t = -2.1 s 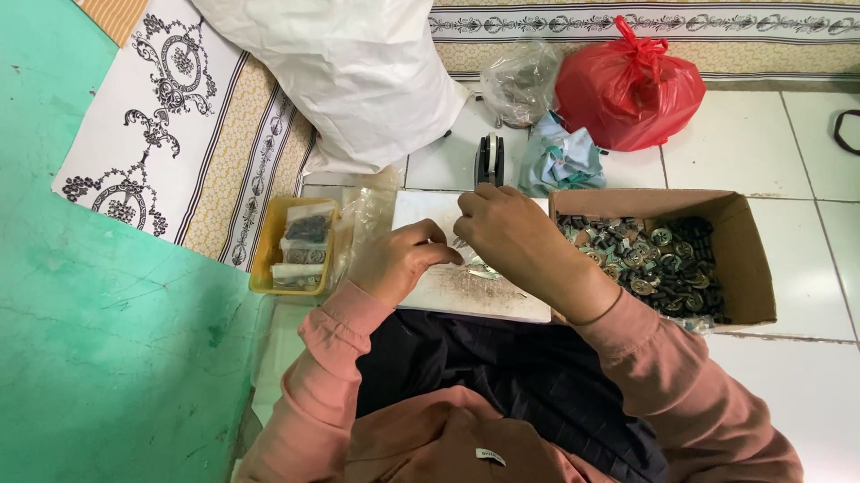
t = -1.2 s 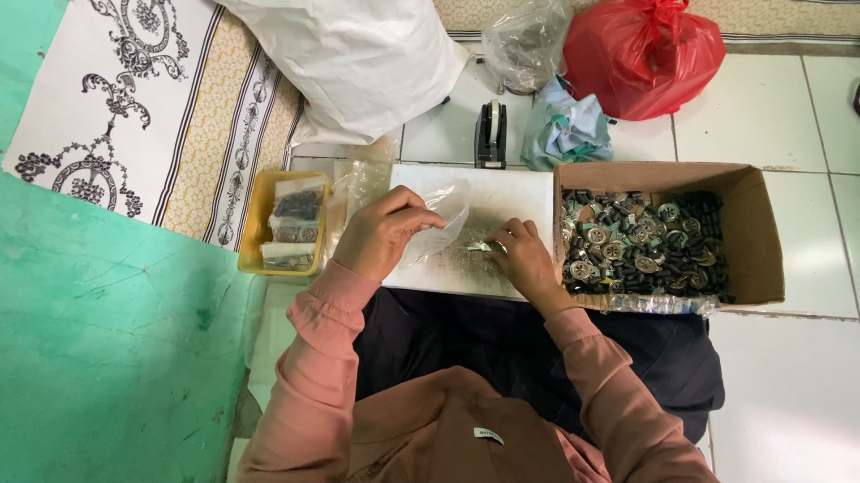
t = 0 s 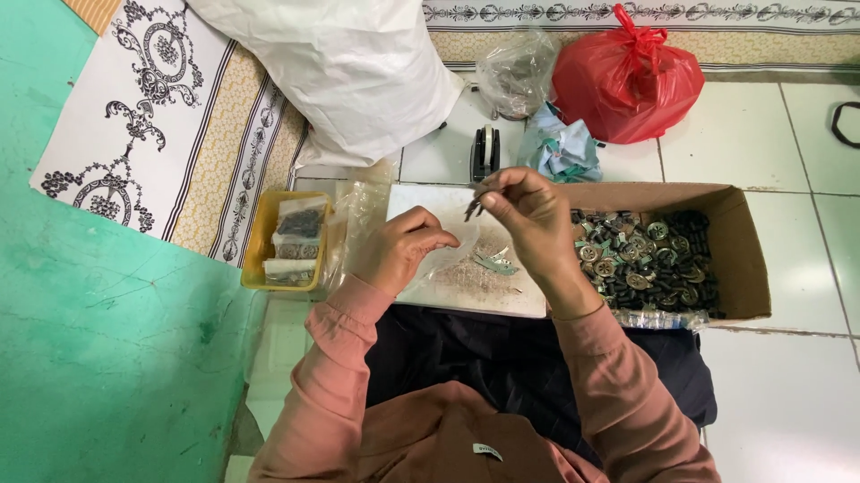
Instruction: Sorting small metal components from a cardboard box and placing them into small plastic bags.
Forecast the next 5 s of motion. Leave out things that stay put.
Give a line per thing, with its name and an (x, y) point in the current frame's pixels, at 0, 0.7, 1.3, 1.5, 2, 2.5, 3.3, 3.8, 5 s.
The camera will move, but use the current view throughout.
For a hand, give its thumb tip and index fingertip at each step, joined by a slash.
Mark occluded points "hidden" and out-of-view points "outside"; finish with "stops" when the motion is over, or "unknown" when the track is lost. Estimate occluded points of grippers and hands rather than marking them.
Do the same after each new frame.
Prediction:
small clear plastic bag: (449, 251) (439, 255) (441, 229) (446, 234) (446, 237) (446, 252) (437, 242) (444, 250) (475, 266)
bunch of small metal pieces: (473, 208) (438, 219) hidden hidden hidden hidden hidden hidden hidden
bunch of small metal pieces: (494, 264) (491, 260) (488, 257) (489, 258) (498, 251) (453, 209) hidden hidden hidden
pinch of small metal pieces: hidden hidden hidden hidden hidden hidden (490, 260) (495, 214) hidden
left hand: (441, 239)/(453, 246) (430, 239)/(438, 242) (434, 207)/(447, 215) (430, 218)/(444, 225) (428, 221)/(441, 228) (437, 230)/(444, 236) (419, 221)/(431, 229) (430, 233)/(441, 241) (457, 284)/(444, 256)
right hand: (483, 198)/(491, 187) (438, 222)/(440, 218) (499, 272)/(498, 253) (498, 268)/(502, 255) (506, 260)/(506, 252) (451, 208)/(466, 198) (495, 270)/(492, 256) (496, 219)/(499, 200) (521, 196)/(529, 187)

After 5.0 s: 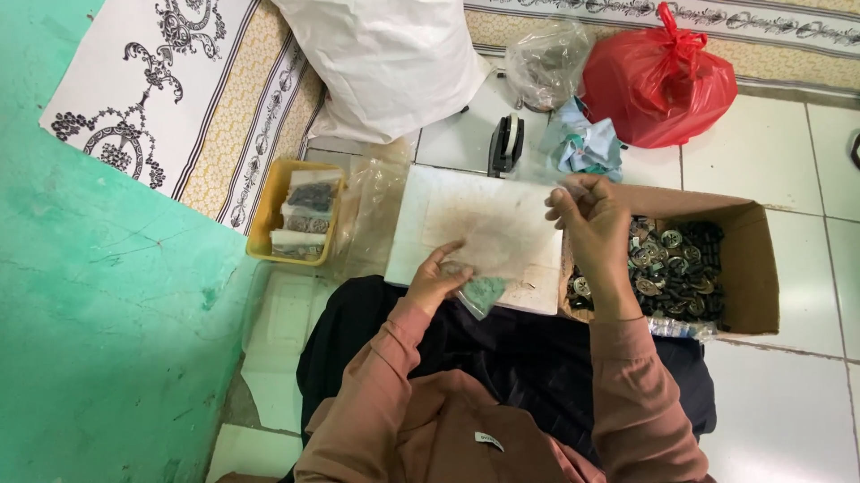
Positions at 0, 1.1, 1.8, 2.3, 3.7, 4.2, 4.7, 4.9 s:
small clear plastic bag: (494, 258) (498, 243) (505, 241) (518, 253) (503, 241) (504, 244) (506, 238) (510, 237)
left hand: (472, 274)/(460, 243) (470, 268)/(466, 231) (496, 315)/(505, 274) (507, 294)/(502, 275) (473, 218)/(479, 200) (474, 227)/(492, 209) (501, 193)/(498, 190) (508, 196)/(503, 191)
right hand: (556, 191)/(565, 182) (570, 199)/(568, 192) (531, 246)/(551, 216) (500, 270)/(492, 229) (526, 232)/(517, 224) (524, 218)/(522, 215) (516, 192)/(520, 182) (522, 188)/(525, 182)

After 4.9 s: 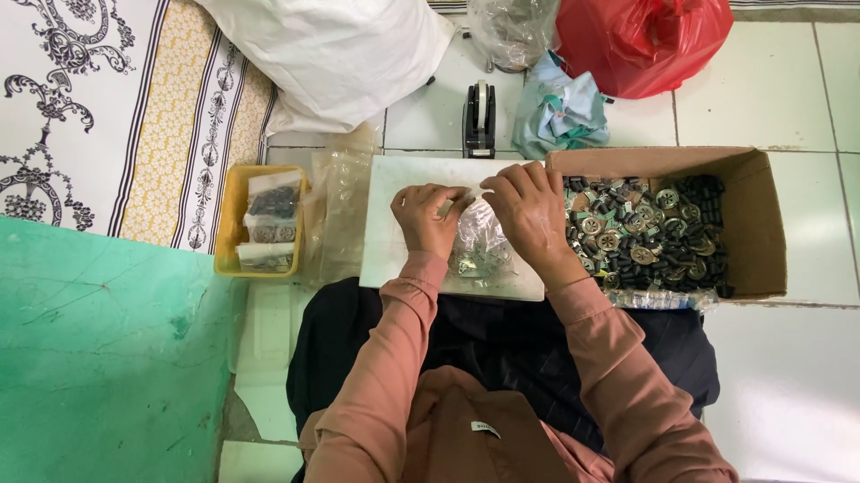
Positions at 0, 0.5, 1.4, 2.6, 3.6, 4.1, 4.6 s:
left hand: (474, 194)/(467, 191) (480, 210)/(483, 212) (473, 206)/(465, 203) (468, 243)/(464, 217) (453, 232)/(441, 197) (455, 243)/(472, 233) (467, 239)/(468, 234)
right hand: (483, 188)/(485, 183) (478, 223)/(491, 216) (504, 226)/(526, 173) (492, 212)/(485, 196) (498, 210)/(486, 214) (502, 198)/(491, 191) (471, 243)/(467, 217)

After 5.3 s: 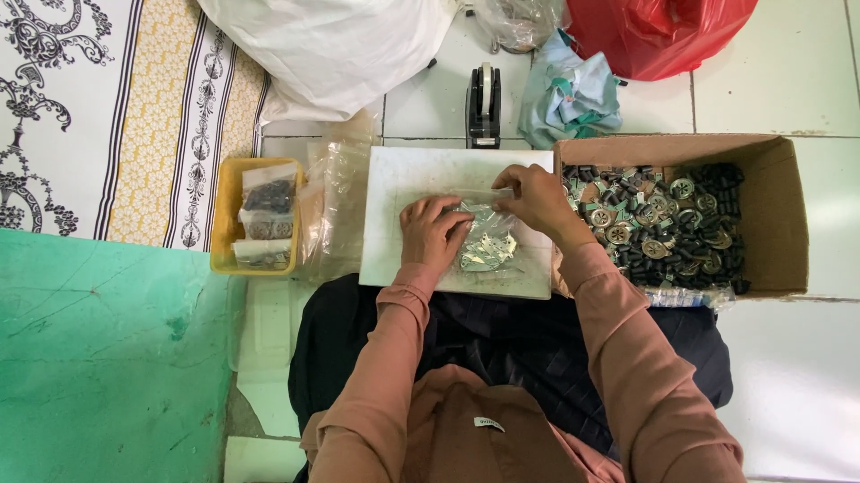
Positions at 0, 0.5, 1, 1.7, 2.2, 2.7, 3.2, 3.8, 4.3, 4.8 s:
left hand: (471, 222)/(471, 217) (462, 211)/(463, 205) (474, 221)/(464, 195) (473, 222)/(469, 221) (473, 223)/(474, 217) (485, 253)/(490, 230) (484, 249)/(490, 224) (482, 251)/(485, 226) stops
right hand: (497, 210)/(499, 191) (508, 208)/(496, 203) (500, 222)/(504, 200) (508, 215)/(510, 211) (507, 223)/(507, 215) (518, 224)/(510, 221) (501, 131)/(507, 131) (502, 134)/(502, 132) (507, 151)/(536, 131) (514, 138)/(517, 127)

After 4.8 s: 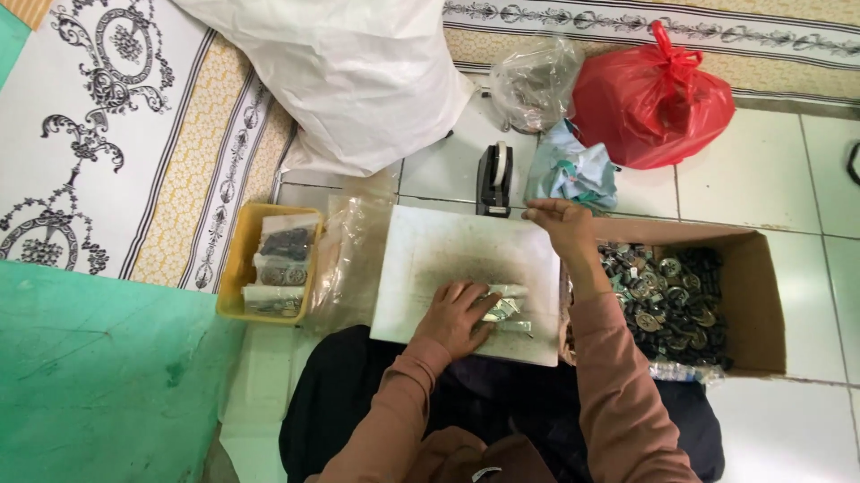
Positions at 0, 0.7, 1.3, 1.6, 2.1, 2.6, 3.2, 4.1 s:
small clear plastic bag: (505, 307) (501, 311) (490, 312) (489, 314) (490, 313) (485, 313) (496, 311) (493, 307)
strip of clear tape: (521, 209) (515, 292) (487, 303) (486, 303) hidden hidden hidden hidden
left hand: (495, 324)/(499, 297) (491, 324)/(495, 304) (482, 301)/(486, 289) (484, 302)/(483, 298) (483, 302)/(481, 298) (481, 301)/(484, 293) (490, 306)/(491, 302) (490, 305)/(495, 297)
right hand: (527, 213)/(529, 203) (527, 294)/(522, 271) (502, 314)/(498, 281) (500, 312)/(497, 280) (494, 307)/(495, 291) (490, 302)/(495, 301) (507, 297)/(512, 299) (501, 292)/(508, 280)

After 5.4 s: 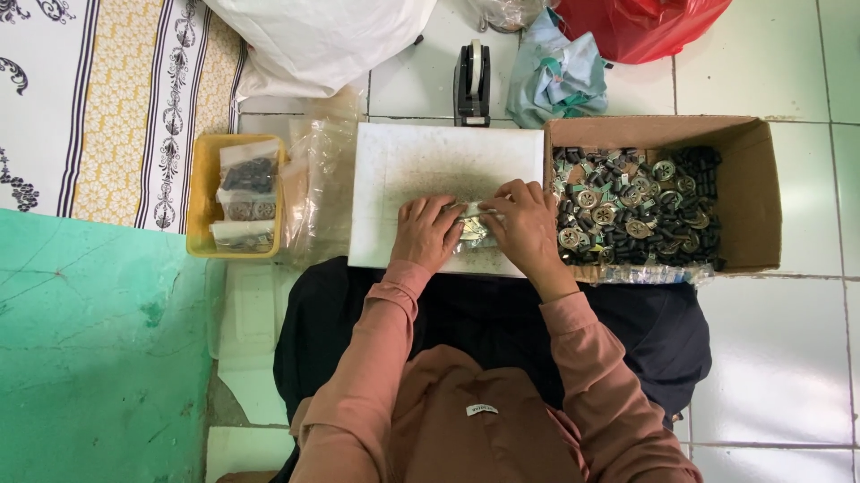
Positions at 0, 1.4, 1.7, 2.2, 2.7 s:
small clear plastic bag: (473, 228) (466, 233) (475, 226) (449, 222) (413, 240)
left hand: (465, 221)/(464, 207) (453, 213)/(452, 210) (458, 226)/(452, 198) (433, 214)/(428, 212) (399, 243)/(379, 218)
right hand: (483, 218)/(485, 210) (476, 223)/(476, 205) (493, 217)/(498, 209) (500, 215)/(503, 196) (427, 245)/(435, 233)

